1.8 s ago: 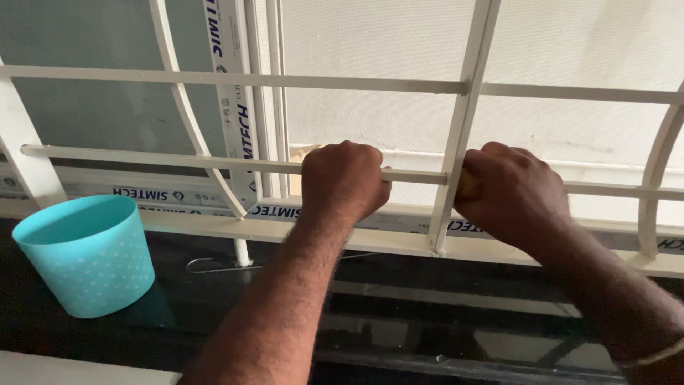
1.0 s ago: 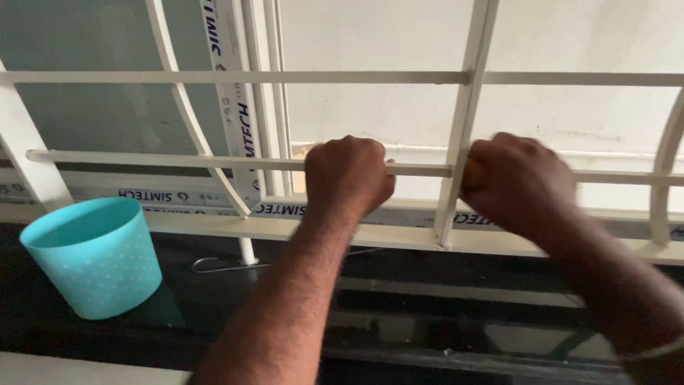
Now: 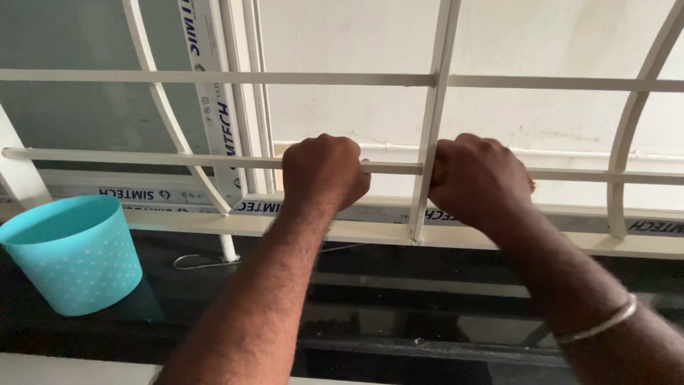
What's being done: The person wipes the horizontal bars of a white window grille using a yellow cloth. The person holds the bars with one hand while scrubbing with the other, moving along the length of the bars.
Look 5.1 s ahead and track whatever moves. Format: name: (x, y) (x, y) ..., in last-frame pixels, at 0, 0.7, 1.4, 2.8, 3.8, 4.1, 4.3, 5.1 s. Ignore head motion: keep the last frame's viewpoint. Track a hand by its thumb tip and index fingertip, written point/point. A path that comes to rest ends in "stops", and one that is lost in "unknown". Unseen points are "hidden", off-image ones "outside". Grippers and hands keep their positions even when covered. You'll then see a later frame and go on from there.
yellow cloth: (439, 171) (499, 172) (548, 173) (447, 172) (506, 169) (506, 167) (506, 167) (501, 170)
left hand: (348, 172)/(340, 180) (352, 169)/(343, 178) (354, 172)/(343, 174) (374, 154)/(344, 180) (361, 172)/(340, 171) (359, 171)/(340, 172) (357, 172)/(338, 172) (353, 172)/(335, 175)
right hand: (429, 177)/(446, 175) (478, 192)/(499, 186) (519, 195)/(546, 177) (433, 195)/(449, 175) (478, 182)/(502, 169) (479, 181)/(503, 170) (477, 182)/(507, 168) (472, 181)/(500, 168)

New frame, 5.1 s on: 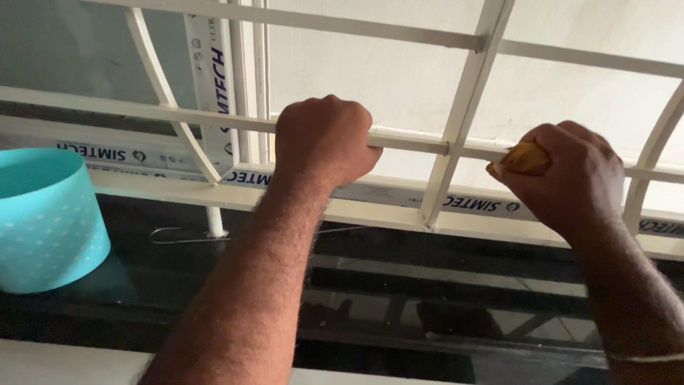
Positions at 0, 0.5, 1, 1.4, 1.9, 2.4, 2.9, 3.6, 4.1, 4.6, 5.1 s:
yellow cloth: (525, 159) (519, 154) (484, 159) (517, 160) (495, 160) (474, 157) (539, 166) (524, 166) (470, 155) (521, 156) (563, 166)
right hand: (491, 168)/(524, 157) (488, 166)/(520, 155) (461, 169)/(481, 153) (491, 187)/(518, 176) (469, 182)/(493, 163) (461, 178)/(478, 166) (504, 186)/(532, 158) (496, 188)/(522, 166) (450, 175)/(465, 155) (491, 173)/(514, 163) (526, 179)/(563, 154)

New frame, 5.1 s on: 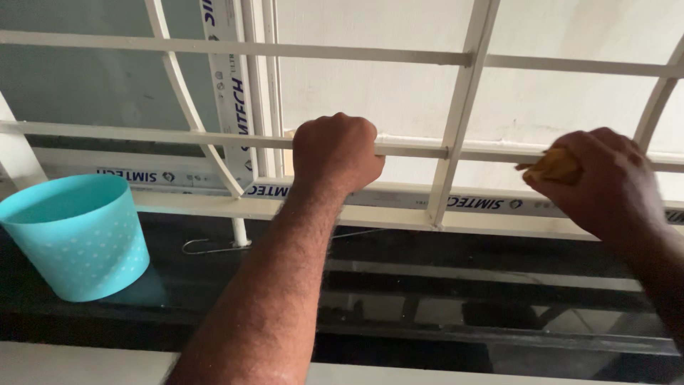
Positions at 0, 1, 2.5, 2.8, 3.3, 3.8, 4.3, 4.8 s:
yellow cloth: (556, 167) (522, 164) (468, 166) stops
right hand: (523, 180)/(554, 156) (502, 182)/(519, 177) (458, 180)/(465, 156) (455, 181)/(467, 160) (455, 183)/(465, 155) (455, 182)/(467, 160) stops

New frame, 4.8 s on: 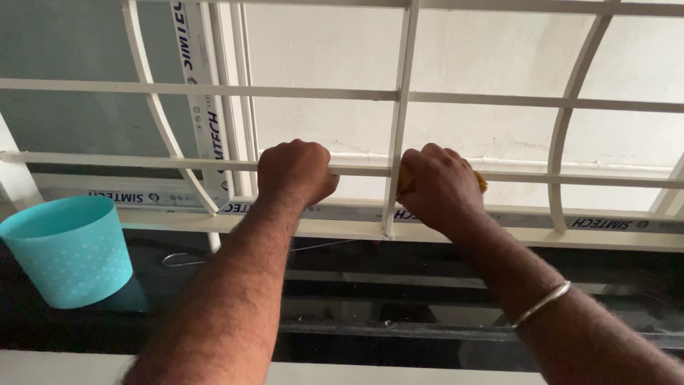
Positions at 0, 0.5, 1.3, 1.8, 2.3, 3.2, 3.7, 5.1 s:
yellow cloth: (406, 179) (406, 180) (408, 179) (482, 178) (410, 178) (419, 179) (464, 178) (485, 178)
right hand: (397, 191)/(407, 176) (398, 190)/(407, 173) (411, 183)/(414, 184) (463, 192)/(478, 178) (397, 189)/(409, 177) (414, 193)/(424, 178) (451, 197)/(464, 185) (462, 192)/(485, 176)

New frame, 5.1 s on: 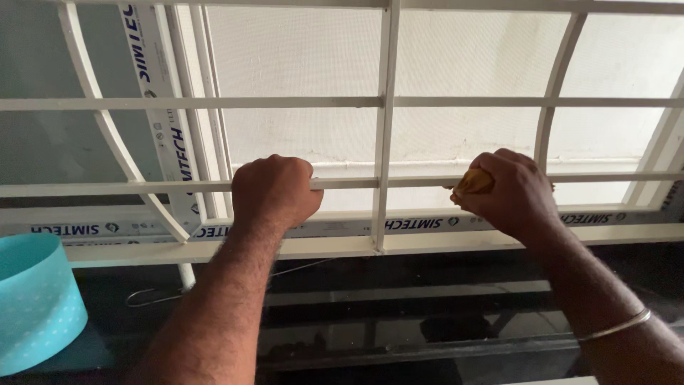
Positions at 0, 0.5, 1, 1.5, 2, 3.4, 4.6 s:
yellow cloth: (474, 182) (473, 180) (467, 183) (416, 185) (446, 184) (445, 184) (431, 184)
right hand: (453, 198)/(474, 179) (455, 196)/(475, 179) (451, 202)/(472, 185) (407, 206)/(421, 187) (427, 206)/(446, 188) (428, 200)/(448, 183) (418, 205)/(434, 192)

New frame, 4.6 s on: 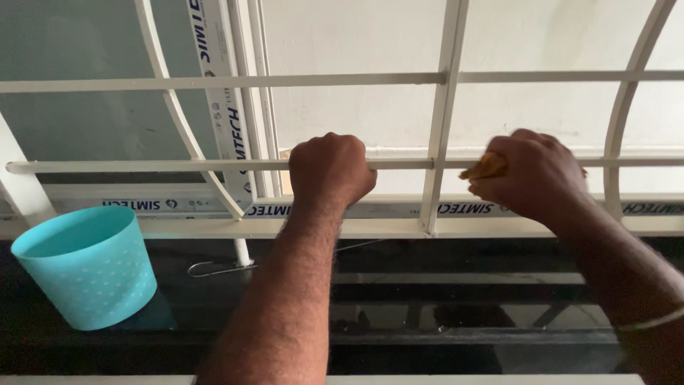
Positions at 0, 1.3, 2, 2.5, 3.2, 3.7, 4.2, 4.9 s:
yellow cloth: (487, 167) (480, 189) (408, 159) (413, 153) (427, 151) (335, 152) (400, 151) (341, 154)
left hand: (361, 171)/(347, 179) (456, 226)/(423, 126) (400, 160)/(393, 125) (415, 179)/(405, 137) (423, 185)/(418, 140) (330, 183)/(322, 133) (392, 174)/(384, 147) (349, 182)/(331, 145)

